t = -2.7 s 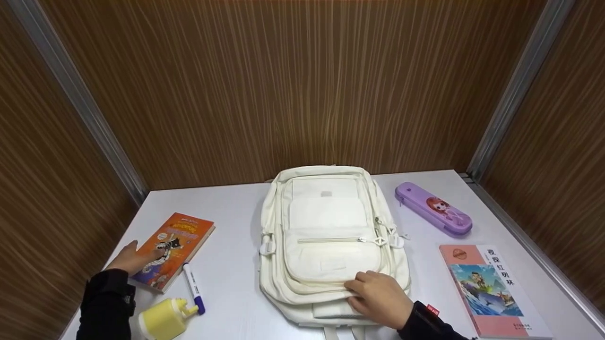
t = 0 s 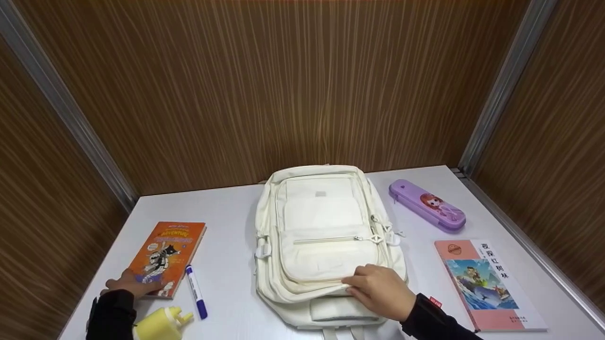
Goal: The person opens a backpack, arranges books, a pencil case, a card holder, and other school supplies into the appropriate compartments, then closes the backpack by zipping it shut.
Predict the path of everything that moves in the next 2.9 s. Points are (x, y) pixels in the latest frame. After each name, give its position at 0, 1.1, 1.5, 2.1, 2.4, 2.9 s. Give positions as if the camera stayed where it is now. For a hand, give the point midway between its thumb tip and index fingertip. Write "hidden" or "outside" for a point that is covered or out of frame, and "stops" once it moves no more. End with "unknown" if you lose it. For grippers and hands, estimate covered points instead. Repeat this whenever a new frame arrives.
orange adventure book: (165, 258) (164, 254) (166, 248) (183, 225) (203, 228) (205, 248)
left hand: (154, 276) (137, 263) (140, 245) (156, 227) (176, 229) (174, 251)
right hand: (349, 284) (350, 280) (350, 273) (350, 257) (354, 243) (354, 224)

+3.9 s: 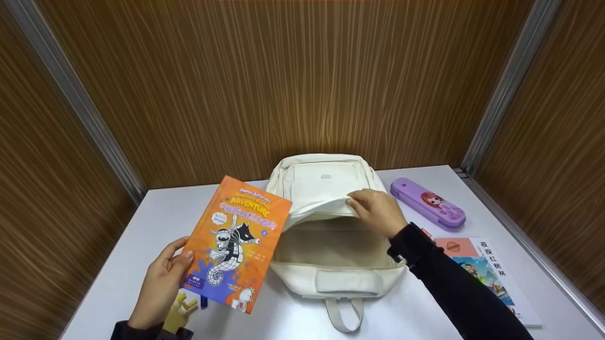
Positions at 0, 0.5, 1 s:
orange adventure book: (233, 244) (272, 268) (298, 283)
left hand: (199, 241) (236, 253) (268, 267)

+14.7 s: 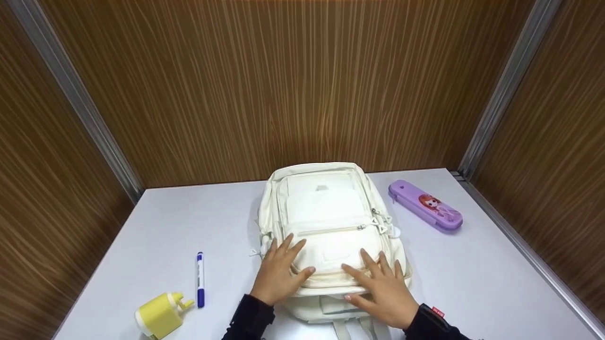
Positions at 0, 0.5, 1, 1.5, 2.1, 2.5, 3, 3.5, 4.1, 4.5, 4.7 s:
left hand: (314, 252) (313, 259) (323, 267) (329, 269) (305, 246) (304, 250) (307, 257) (312, 267) (315, 270) (304, 258) (302, 260)
right hand: (350, 277) (358, 278) (372, 269) (383, 264) (358, 274) (358, 277) (369, 268) (381, 256) (387, 248) (349, 275) (327, 290)

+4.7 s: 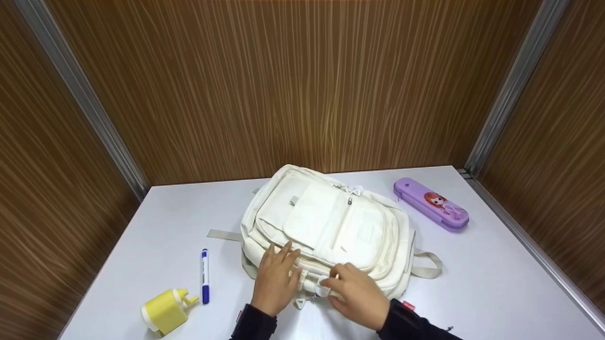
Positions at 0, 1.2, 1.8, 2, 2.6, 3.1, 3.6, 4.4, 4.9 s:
left hand: (305, 257) (302, 259) (303, 259) (303, 259) (322, 277) (311, 277) (299, 271) (286, 263) (322, 285)
right hand: (330, 287) (312, 300) (312, 309) (312, 314) (329, 301) (337, 303) (353, 308) (359, 308) (346, 308)

